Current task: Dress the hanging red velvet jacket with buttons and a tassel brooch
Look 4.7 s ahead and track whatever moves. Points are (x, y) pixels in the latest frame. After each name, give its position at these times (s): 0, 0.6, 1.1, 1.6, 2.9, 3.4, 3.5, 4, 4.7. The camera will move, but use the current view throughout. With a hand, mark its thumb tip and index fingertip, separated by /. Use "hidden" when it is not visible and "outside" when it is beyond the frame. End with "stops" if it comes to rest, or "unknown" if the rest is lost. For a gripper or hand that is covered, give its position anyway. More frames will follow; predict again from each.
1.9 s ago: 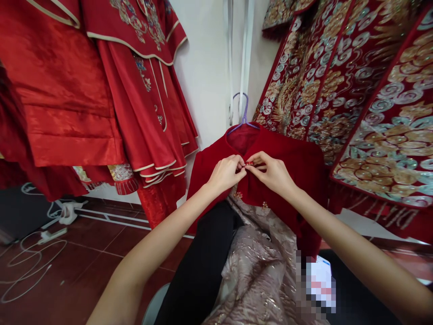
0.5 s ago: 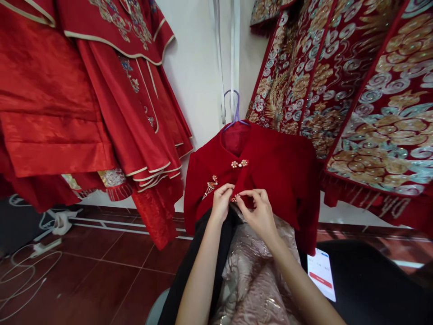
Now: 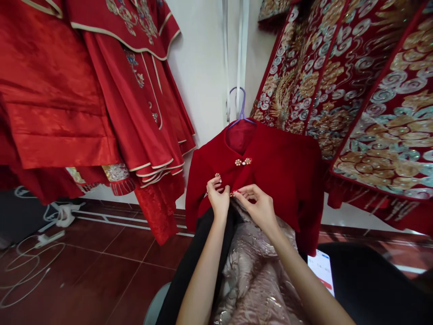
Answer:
left hand: (226, 186)/(218, 179) (222, 182)/(219, 178) (222, 179)/(220, 177) (224, 179)/(221, 177) (214, 201)/(211, 192) (214, 202)/(215, 196) (214, 202)/(214, 196) (215, 204)/(218, 196) (216, 202)/(217, 198)
right hand: (237, 193)/(239, 192) (224, 176)/(226, 176) (225, 176)/(226, 177) (227, 177)/(225, 177) (258, 205)/(259, 192) (260, 198)/(260, 190) (258, 199)/(255, 195) (251, 199)/(251, 192) (221, 196)/(221, 195)

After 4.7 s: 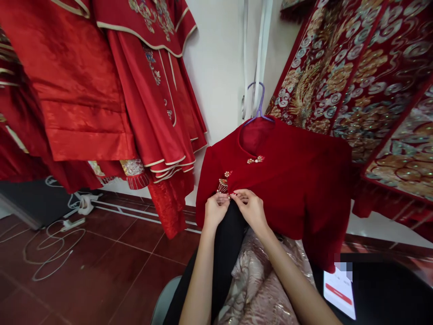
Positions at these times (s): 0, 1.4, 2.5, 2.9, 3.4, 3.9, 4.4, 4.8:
left hand: (227, 200)/(228, 196) (228, 201)/(229, 197) (228, 198)/(229, 195) (230, 197)/(229, 197) (237, 194)/(239, 194) (230, 179)/(233, 179) (242, 174)/(245, 174) (258, 159)/(263, 160)
right hand: (233, 195)/(233, 194) (234, 195)/(234, 194) (240, 203)/(239, 193) (238, 202)/(235, 195) (243, 205)/(247, 199) (262, 204)/(265, 198) (263, 211)/(266, 206) (293, 218)/(298, 213)

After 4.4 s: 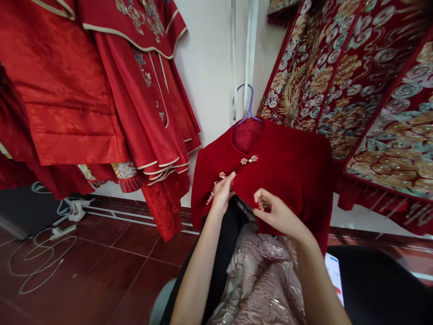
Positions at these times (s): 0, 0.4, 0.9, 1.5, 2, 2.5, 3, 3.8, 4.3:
left hand: (235, 174)/(238, 175) (250, 160)/(255, 160) (252, 161)/(256, 159) (254, 158)/(254, 160) (253, 160)/(252, 159) (251, 161)/(250, 161) (251, 160)/(251, 160) (252, 161)/(249, 160) (232, 165)/(226, 159)
right hand: (256, 210)/(258, 205) (283, 216)/(288, 211) (278, 216)/(284, 211) (262, 218)/(268, 212) (260, 217)/(267, 212) (259, 217)/(266, 212) (259, 217)/(266, 212) (257, 220)/(263, 214) (233, 157)/(248, 145)

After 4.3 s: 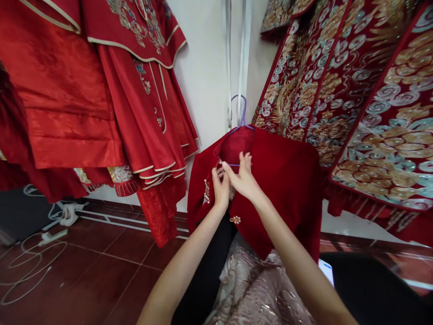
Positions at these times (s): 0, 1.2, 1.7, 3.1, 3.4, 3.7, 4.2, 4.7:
red velvet jacket: (260, 185) (204, 197) stops
pale pink brocade dress: (254, 287) (260, 238) (260, 240) (261, 244) (261, 245) (260, 247) (258, 245) (258, 242)
left hand: (227, 171)/(221, 165) (211, 153)/(209, 156) (196, 171)/(199, 168) (212, 161)/(217, 163) (212, 161)/(218, 163) (215, 163)/(218, 166) (188, 156)/(192, 160) unknown
right hand: (227, 164)/(242, 152) (286, 151)/(297, 144) (307, 166)/(304, 158) (300, 152)/(317, 143) unknown

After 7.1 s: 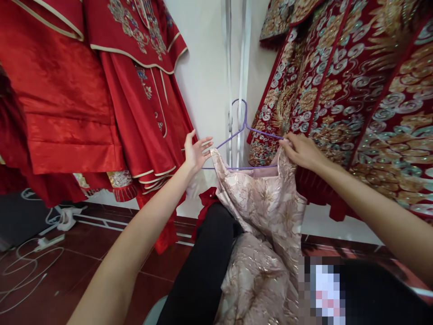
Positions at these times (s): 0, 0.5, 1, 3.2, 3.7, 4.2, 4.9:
red velvet jacket: (206, 200) (206, 200) (206, 200) (200, 222) (203, 208) (207, 192) (251, 165)
left hand: (193, 131)/(208, 139) (208, 154)/(205, 151) (211, 158)/(210, 155) (215, 193)/(216, 194) unknown

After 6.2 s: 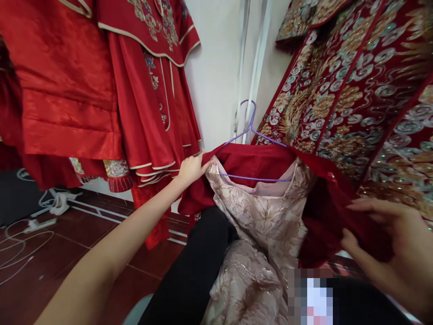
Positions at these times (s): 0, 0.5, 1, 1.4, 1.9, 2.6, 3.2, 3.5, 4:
red velvet jacket: (264, 165) (268, 165) (259, 164) (258, 162) (257, 170) (257, 192) stops
left hand: (214, 161)/(204, 153) (213, 161)/(204, 154) (213, 162)/(205, 154) (209, 159)/(200, 155) (232, 164)/(227, 170) (235, 182)/(230, 174) (241, 182)/(238, 176) (243, 178)/(239, 176) (242, 177)/(240, 177)

